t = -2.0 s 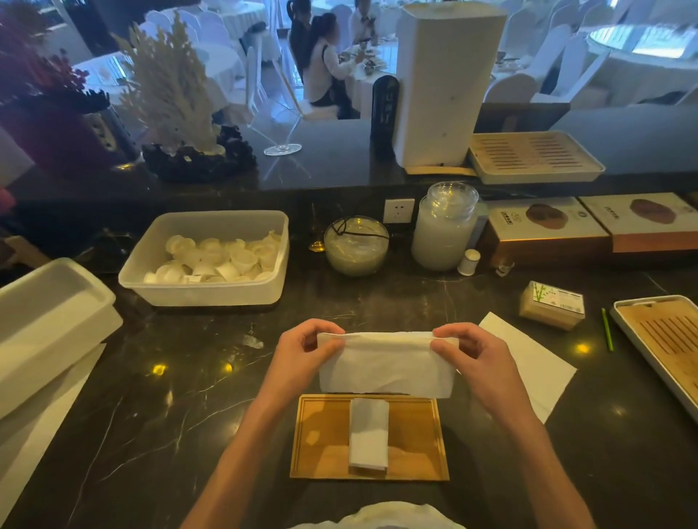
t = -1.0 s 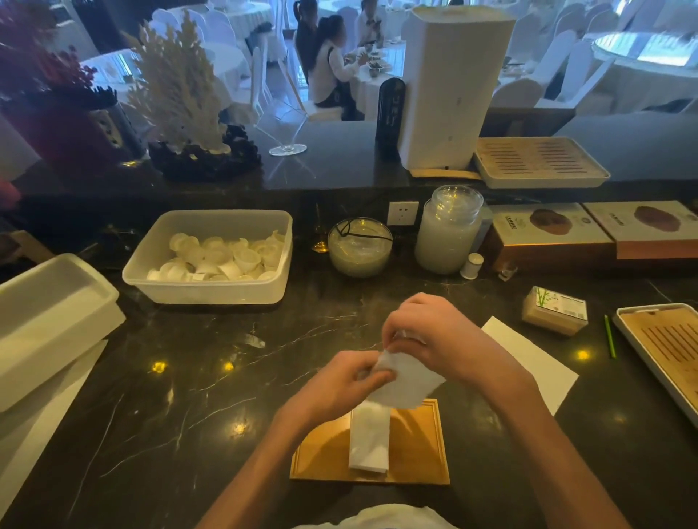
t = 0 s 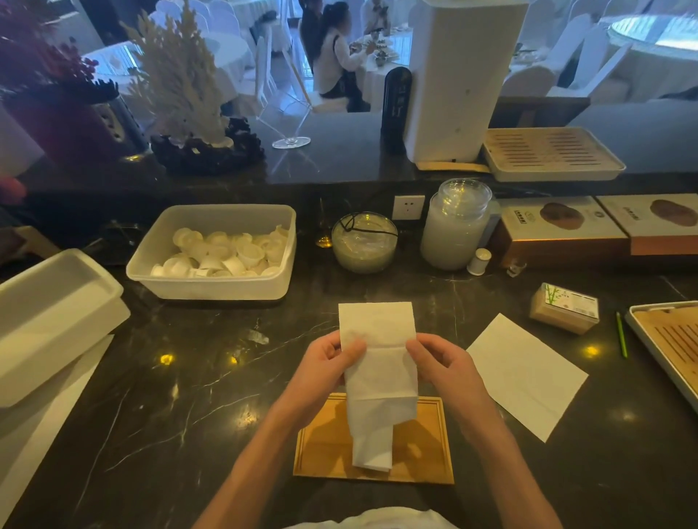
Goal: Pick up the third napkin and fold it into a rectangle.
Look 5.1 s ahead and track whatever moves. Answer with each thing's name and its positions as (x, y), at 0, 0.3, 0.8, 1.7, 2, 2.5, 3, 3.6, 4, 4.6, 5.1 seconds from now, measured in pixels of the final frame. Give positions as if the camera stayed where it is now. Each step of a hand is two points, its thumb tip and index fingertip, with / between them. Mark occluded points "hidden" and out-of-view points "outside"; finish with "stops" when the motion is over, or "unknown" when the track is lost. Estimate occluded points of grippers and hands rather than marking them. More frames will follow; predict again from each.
white paper napkin: (380, 363) (380, 368) (379, 365) (372, 357) (382, 369) (393, 376) (399, 369) (392, 366) (402, 365) (381, 359) (380, 395)
left hand: (364, 338)/(374, 331) (356, 335)/(367, 328) (352, 328)/(366, 331) (344, 327)/(354, 321) (361, 336)/(371, 330) (360, 338)/(369, 323) (380, 348)/(377, 327) (371, 348)/(367, 327) (365, 345)/(374, 331) (365, 363)/(357, 336) (364, 379)/(364, 379)
right hand: (410, 342)/(402, 337) (406, 343)/(403, 332) (410, 338)/(403, 336) (395, 376)/(392, 363) (401, 344)/(395, 331) (412, 339)/(407, 334) (423, 324)/(416, 328) (408, 350)/(403, 335) (410, 355)/(405, 350) (400, 353)/(405, 325) (388, 387)/(390, 371)

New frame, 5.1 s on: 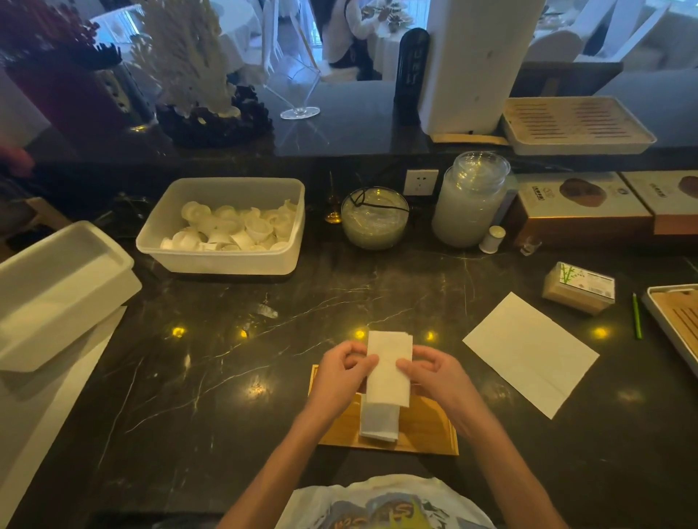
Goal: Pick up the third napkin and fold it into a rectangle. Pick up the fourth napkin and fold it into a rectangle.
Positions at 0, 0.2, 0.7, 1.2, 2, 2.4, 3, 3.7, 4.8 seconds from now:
white paper napkin: (388, 369) (381, 396) (381, 404) (381, 404) (381, 414) stops
white paper napkin: (530, 353) (530, 353) (530, 353) (530, 353) (530, 353) (532, 338) (506, 316) (398, 328) (419, 324)
left hand: (373, 353)/(373, 353) (367, 380)/(366, 380) (370, 390)/(363, 389) (376, 394)/(371, 381) (368, 395)/(367, 369) (462, 315)/(459, 324) (469, 302)/(479, 311) (383, 315)/(392, 305) (348, 317)/(365, 324)
right hand: (397, 361)/(399, 346) (391, 389)/(395, 376) (394, 397)/(404, 377) (404, 373)/(381, 380) (405, 401)/(413, 363) (561, 377)/(575, 386) (524, 367)/(524, 368) (443, 335)/(470, 304) (479, 316)/(475, 323)

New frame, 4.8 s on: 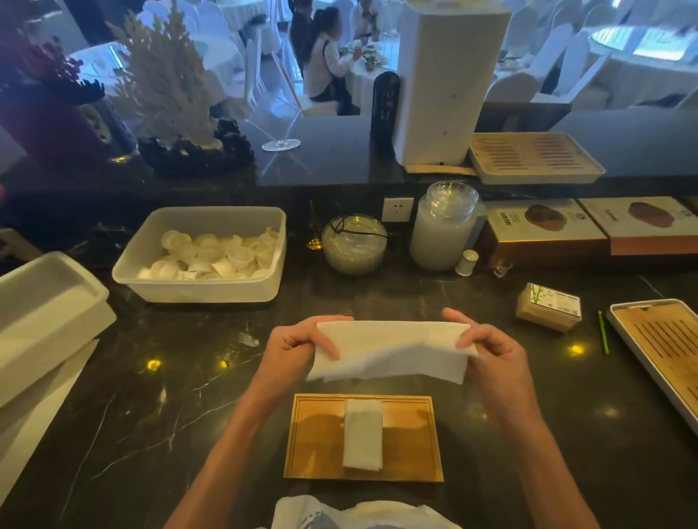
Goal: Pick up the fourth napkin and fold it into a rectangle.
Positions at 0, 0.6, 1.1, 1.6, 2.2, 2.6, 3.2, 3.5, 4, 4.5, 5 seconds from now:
white paper napkin: (393, 349) (402, 357) (373, 363) (372, 360) (375, 354) (387, 355) (399, 368) (392, 368) (380, 368) (383, 358) (389, 364)
left hand: (329, 343)/(345, 350) (396, 345)/(405, 338) (350, 326)/(365, 333) (342, 318)/(355, 320) (348, 322)/(359, 326) (356, 331)/(358, 319) (349, 318)/(375, 328) (368, 343)/(369, 327) (364, 347)/(361, 327) (358, 349)/(367, 353) (360, 331)/(375, 342)
right hand: (453, 338)/(450, 346) (405, 297)/(387, 297) (395, 336)/(393, 331) (393, 333)/(391, 335) (400, 331)/(393, 332) (409, 327)/(405, 321) (417, 319)/(417, 310) (426, 313)/(412, 302) (401, 355)/(401, 330) (408, 349)/(402, 352) (409, 346)/(408, 350)

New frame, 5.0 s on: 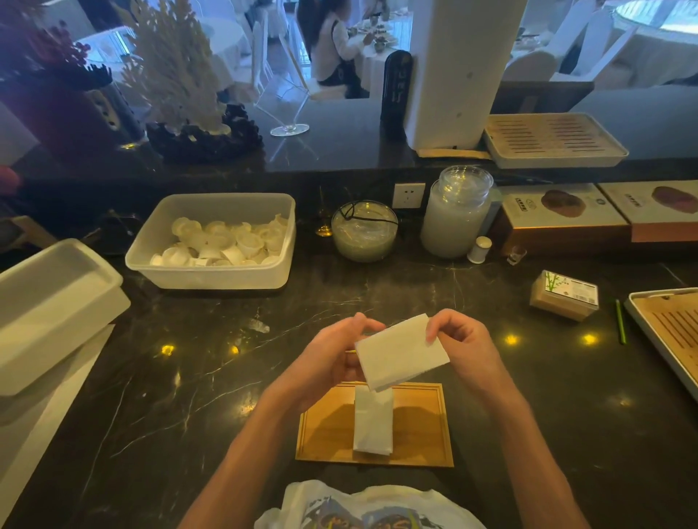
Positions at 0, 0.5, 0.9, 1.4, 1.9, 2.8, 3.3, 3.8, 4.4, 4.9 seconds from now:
white paper napkin: (401, 351) (382, 331) (392, 334) (383, 357) (379, 383) (374, 419) stops
left hand: (371, 317)/(387, 329) (372, 329)/(371, 323) (388, 348)/(384, 333) (369, 328)/(374, 332) (363, 374)/(362, 373) (363, 415)/(356, 398) (367, 411)/(359, 387) (369, 436)/(366, 395) (368, 441)/(360, 392) (372, 440)/(355, 386)
right hand: (421, 333)/(420, 337) (400, 323)/(401, 311) (410, 321)/(411, 313) (401, 330)/(394, 331) (392, 381)/(393, 365) (390, 411)/(393, 397) (389, 405)/(392, 395) (386, 441)/(384, 403) (385, 441)/(385, 396) (379, 443)/(389, 389)

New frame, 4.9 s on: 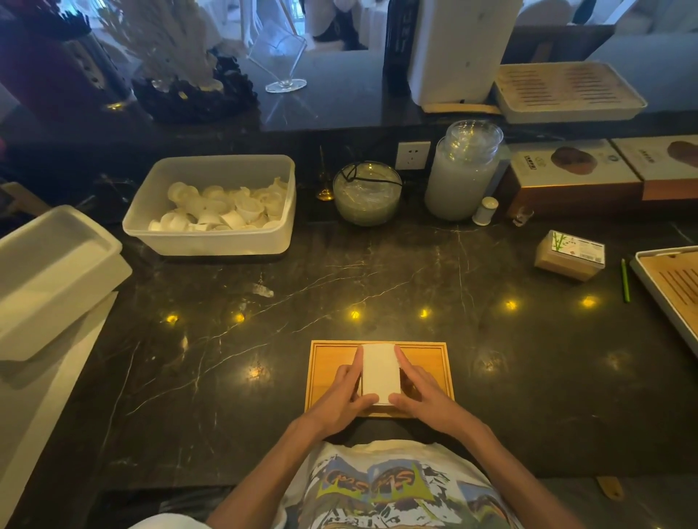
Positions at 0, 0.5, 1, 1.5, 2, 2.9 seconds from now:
white paper napkin: (380, 374) (380, 374) (380, 374) (376, 304) (374, 252) (372, 251)
rectangular wooden tray: (380, 380) (380, 380) (380, 379) (376, 309) (372, 257) (370, 256)
left hand: (379, 395)/(361, 346) (359, 362)/(349, 349) (319, 379)/(309, 367) (323, 312)/(317, 307) (325, 263)/(326, 260) (352, 293)/(330, 267)
right hand: (386, 397)/(395, 347) (419, 350)/(407, 348) (447, 370)/(454, 361) (435, 298)/(423, 301) (424, 248)/(421, 253) (392, 293)/(409, 268)

